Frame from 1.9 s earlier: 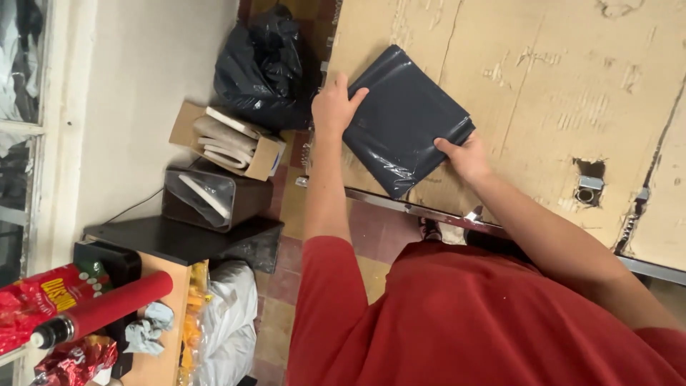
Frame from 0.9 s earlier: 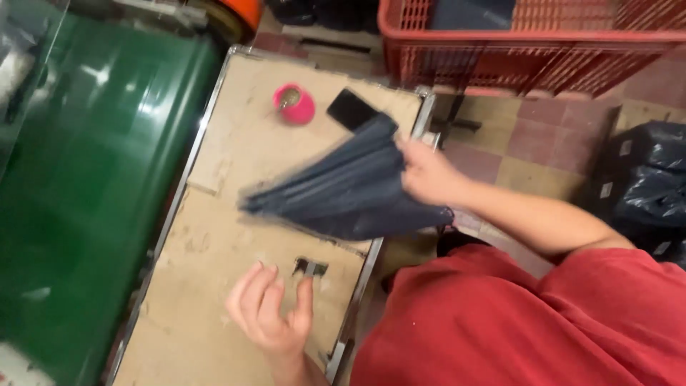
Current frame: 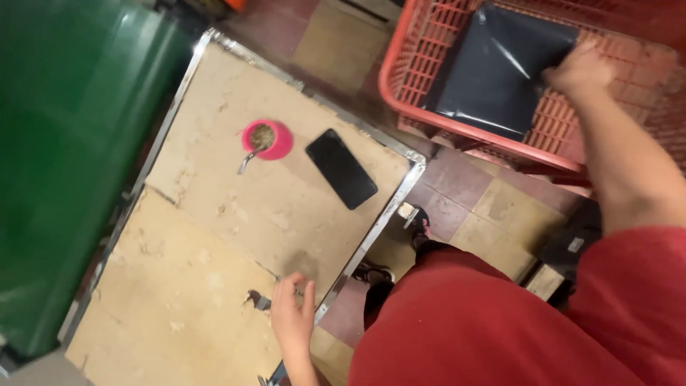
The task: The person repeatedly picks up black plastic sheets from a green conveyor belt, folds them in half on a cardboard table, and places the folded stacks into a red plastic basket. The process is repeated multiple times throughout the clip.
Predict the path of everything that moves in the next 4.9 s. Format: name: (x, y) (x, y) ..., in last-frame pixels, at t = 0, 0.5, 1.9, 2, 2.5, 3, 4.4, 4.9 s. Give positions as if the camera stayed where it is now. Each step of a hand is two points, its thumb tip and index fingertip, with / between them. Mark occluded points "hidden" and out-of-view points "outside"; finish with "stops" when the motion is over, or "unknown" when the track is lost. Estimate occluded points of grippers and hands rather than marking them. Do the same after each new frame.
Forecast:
folded black plastic stack: (501, 73) (478, 80) stops
pink mate cup with metal straw: (268, 139) (268, 139) (253, 275) (251, 328) outside outside (259, 159) (269, 131)
left hand: (310, 283)/(304, 282) (293, 304)/(289, 301) outside outside outside (206, 369)/(212, 369) (210, 356)/(215, 361) (214, 356)/(217, 359)
right hand: (544, 72)/(581, 53) (327, 195)/(346, 144) (232, 333)/(225, 289) outside/(213, 352) outside outside (229, 204)/(239, 169) (241, 170)/(254, 137)

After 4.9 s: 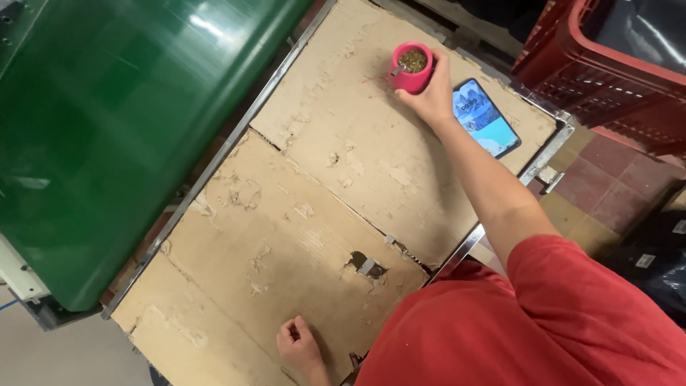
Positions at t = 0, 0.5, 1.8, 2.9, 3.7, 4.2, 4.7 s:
black plastic sheet: hidden hidden (7, 134) (177, 348) (221, 316) (214, 369) outside
left hand: (297, 320)/(297, 325) (294, 318)/(297, 322) (159, 241)/(176, 235) outside (284, 268)/(244, 262) (321, 383)/(285, 355) outside
right hand: (398, 92)/(426, 53) (364, 200)/(371, 162) (260, 114)/(263, 116) (297, 252)/(300, 267) (326, 290)/(334, 283) (310, 333)/(286, 309) (369, 344)/(341, 339)

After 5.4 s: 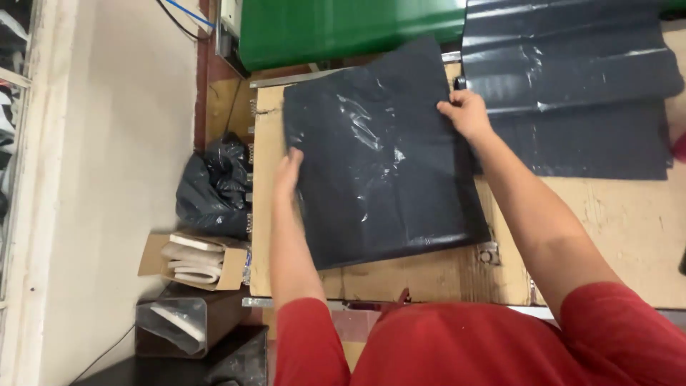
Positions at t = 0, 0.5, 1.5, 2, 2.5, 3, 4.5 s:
black plastic sheet: (381, 159) (382, 147) (383, 178) (390, 192) (395, 195) (399, 238) (308, 224)
black plastic sheet: (568, 86) (568, 86) (568, 86) (568, 86) (568, 86) (568, 86) (561, 100)
left hand: (294, 151)/(292, 144) (304, 144)/(288, 149) (348, 158)/(340, 151) (338, 169)/(320, 159) (361, 242)/(337, 209) (383, 275)/(379, 279) (475, 153)/(477, 115)
right hand: (441, 105)/(449, 104) (435, 93)/(451, 82) (449, 169)/(446, 156) (428, 213)/(415, 179) (426, 179)/(440, 145) (396, 307)/(391, 287) (527, 142)/(527, 139)

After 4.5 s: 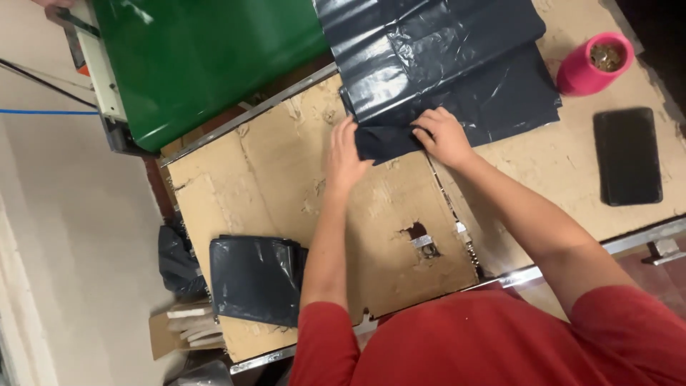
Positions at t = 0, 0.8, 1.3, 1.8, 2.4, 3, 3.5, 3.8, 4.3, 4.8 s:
black plastic sheet: (439, 70) (430, 127) (445, 153) (431, 203) (418, 158) (413, 155) (426, 192) (426, 196) (435, 203) (468, 200)
left hand: (372, 158)/(357, 124) (401, 258)/(385, 237) (419, 273)/(437, 272) (322, 298)/(335, 299) (321, 127)/(307, 122) (392, 150)/(392, 138) (305, 175)/(343, 166) (327, 205)/(321, 199) (400, 290)/(394, 285) (403, 187)/(408, 196)
right hand: (415, 129)/(414, 127) (427, 231)/(417, 207) (428, 316)/(439, 312) (574, 265)/(579, 266) (494, 124)/(509, 124) (443, 58)/(455, 41) (520, 212)/(508, 207) (523, 228)/(511, 221) (408, 286)/(401, 263) (495, 245)/(488, 252)

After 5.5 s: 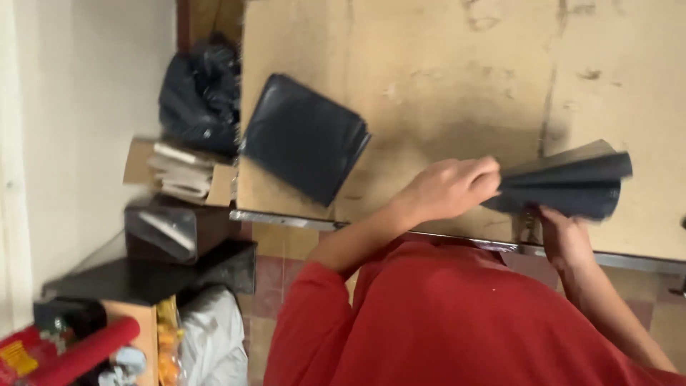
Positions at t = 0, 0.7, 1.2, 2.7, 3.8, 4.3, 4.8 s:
black plastic sheet: (560, 184) (307, 128) (312, 139) outside outside outside outside
left hand: (494, 181)/(479, 180) (251, 114)/(239, 124) (283, 111)/(268, 98) outside outside outside outside
right hand: (537, 206)/(539, 196) (332, 153)/(338, 141) (347, 138)/(376, 106) outside outside outside outside

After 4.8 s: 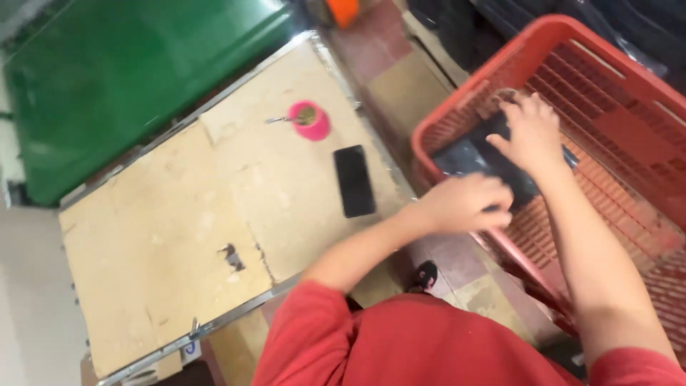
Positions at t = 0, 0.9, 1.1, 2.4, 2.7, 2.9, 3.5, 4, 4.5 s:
black plastic sheet: hidden hidden (16, 75) (7, 325) (59, 290) (95, 253) (96, 253) (113, 249) (133, 247)
left hand: (505, 218)/(500, 211) (137, 203)/(148, 202) (123, 192)/(137, 192) outside (24, 320)/(48, 310) (14, 268)/(10, 258) (120, 326)/(121, 332) (140, 263)/(123, 251) (101, 253)/(114, 239)
right hand: (489, 140)/(500, 110) (203, 156)/(213, 151) (211, 126)/(225, 124) (193, 315)/(203, 282) (192, 279)/(199, 265) (173, 225)/(187, 216) (197, 264)/(204, 244) (149, 195)/(135, 175) (148, 186)/(143, 176)

